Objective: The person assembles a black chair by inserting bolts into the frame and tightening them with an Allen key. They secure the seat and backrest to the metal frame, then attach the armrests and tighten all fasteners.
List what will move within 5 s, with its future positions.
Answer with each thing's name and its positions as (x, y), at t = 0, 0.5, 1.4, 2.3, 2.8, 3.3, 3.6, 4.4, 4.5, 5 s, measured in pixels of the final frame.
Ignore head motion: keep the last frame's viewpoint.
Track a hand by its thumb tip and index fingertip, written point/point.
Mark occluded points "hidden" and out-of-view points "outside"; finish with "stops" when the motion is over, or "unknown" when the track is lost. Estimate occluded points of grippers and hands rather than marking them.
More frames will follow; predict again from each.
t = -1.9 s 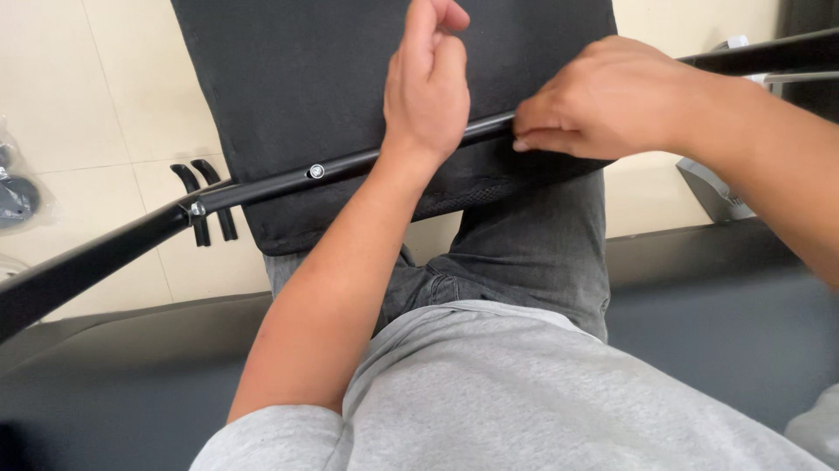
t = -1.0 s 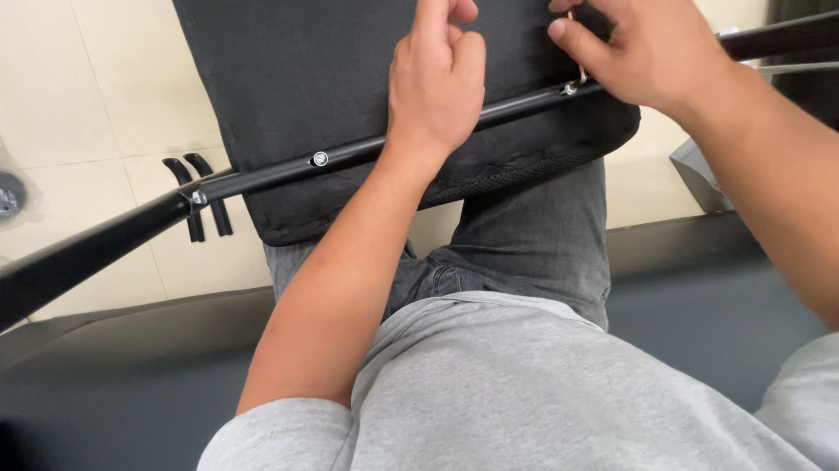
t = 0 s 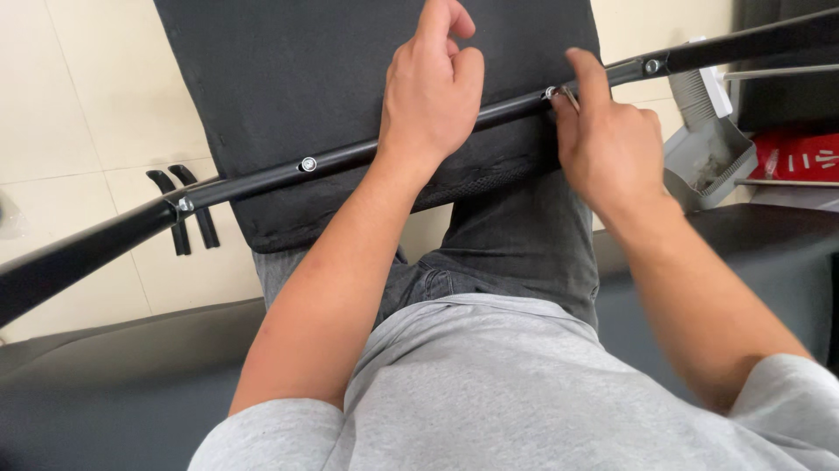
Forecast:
black metal-framed chair: (393, 89) (390, 87) (399, 88) (395, 75) (400, 74) (392, 60) (379, 42) (393, 28) (397, 30) outside
small metal Allen key: (570, 98) (555, 99) (577, 72) (566, 98) (562, 98) (593, 43) outside outside outside (484, 84)
left hand: (460, 52)/(457, 26) (457, 44)/(455, 23) (430, 29)/(434, 12) (434, 35)/(439, 23) (434, 33)/(439, 24) (440, 52)/(440, 46) (468, 90)/(457, 84) outside outside (441, 38)/(433, 38)
right hand: (554, 98)/(571, 89) (605, 110)/(583, 104) (556, 48)/(574, 42) (566, 98)/(602, 110) (556, 94)/(582, 126) (606, 43)/(606, 45) outside outside outside (472, 98)/(474, 75)

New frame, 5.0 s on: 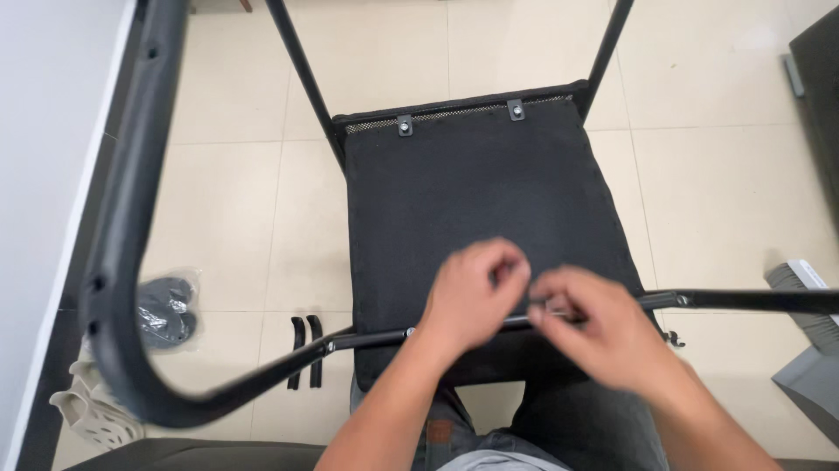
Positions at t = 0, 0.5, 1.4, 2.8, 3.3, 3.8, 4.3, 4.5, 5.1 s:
black metal-framed chair: (478, 235) (503, 254) (597, 164) (543, 124) (474, 180) (514, 193) (503, 202) (507, 210) (497, 215)
small metal Allen key: (551, 309) (669, 351) (661, 284) hidden hidden hidden hidden hidden outside
left hand: (518, 273)/(513, 270) (350, 331)/(311, 309) (672, 236)/(617, 246) (812, 443)/(798, 422) outside (446, 287)/(433, 292) (399, 211)/(371, 238) (401, 216)/(372, 239) (423, 241)/(372, 251)
right hand: (540, 318)/(543, 300) (638, 338)/(684, 320) (631, 309)/(653, 243) unknown

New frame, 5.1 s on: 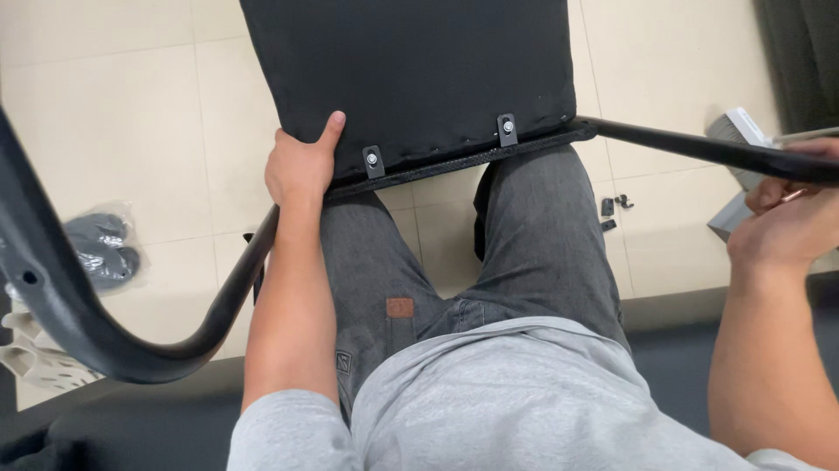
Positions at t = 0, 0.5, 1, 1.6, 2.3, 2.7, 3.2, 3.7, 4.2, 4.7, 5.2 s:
black metal-framed chair: (419, 72) (426, 96) (431, 103) (430, 108) (431, 105) (431, 107) (428, 112) (427, 112) (423, 107) (426, 103) (425, 98)
small metal Allen key: (792, 195) (564, 146) (532, 123) (527, 123) (528, 121) (526, 118) (525, 120) (523, 121) (527, 120) (525, 140) (519, 156)
left hand: (345, 117)/(294, 142) (353, 110)/(291, 129) stops
right hand: (830, 175)/(773, 190) (571, 150)/(565, 144) (534, 127)/(531, 115) (530, 127)/(530, 122) (531, 123)/(531, 121) (531, 122)/(532, 120) (541, 122)/(532, 122) (526, 123)/(531, 119) (521, 123)/(547, 144) (522, 164)/(528, 144) (523, 163)/(526, 136)

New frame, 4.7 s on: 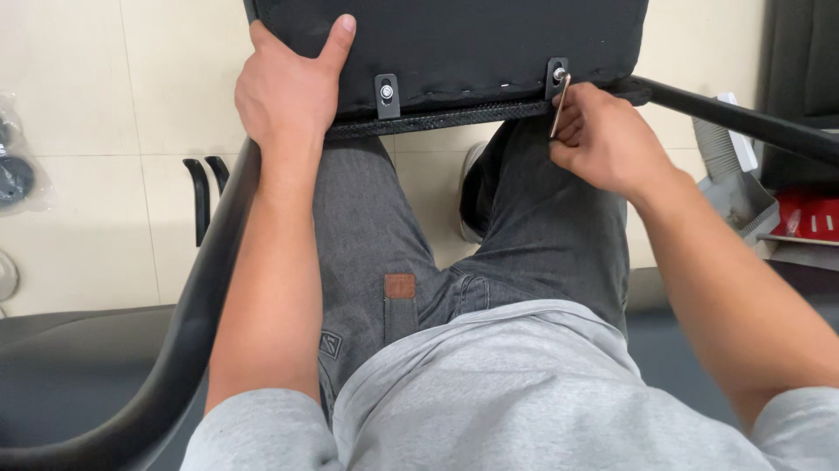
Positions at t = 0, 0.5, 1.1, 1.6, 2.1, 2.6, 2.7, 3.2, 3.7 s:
small metal Allen key: (560, 106) (551, 125) (585, 56) (574, 77) (541, 109) (545, 109) (543, 111) (583, 75) (571, 83)
right hand: (551, 135)/(562, 112) (554, 133)/(564, 102) (578, 33)/(591, 13) (575, 81)/(598, 75) (551, 79)/(547, 106) (534, 138)/(545, 103) (538, 135)/(557, 101) (594, 38)/(602, 32) (587, 81)/(614, 97)

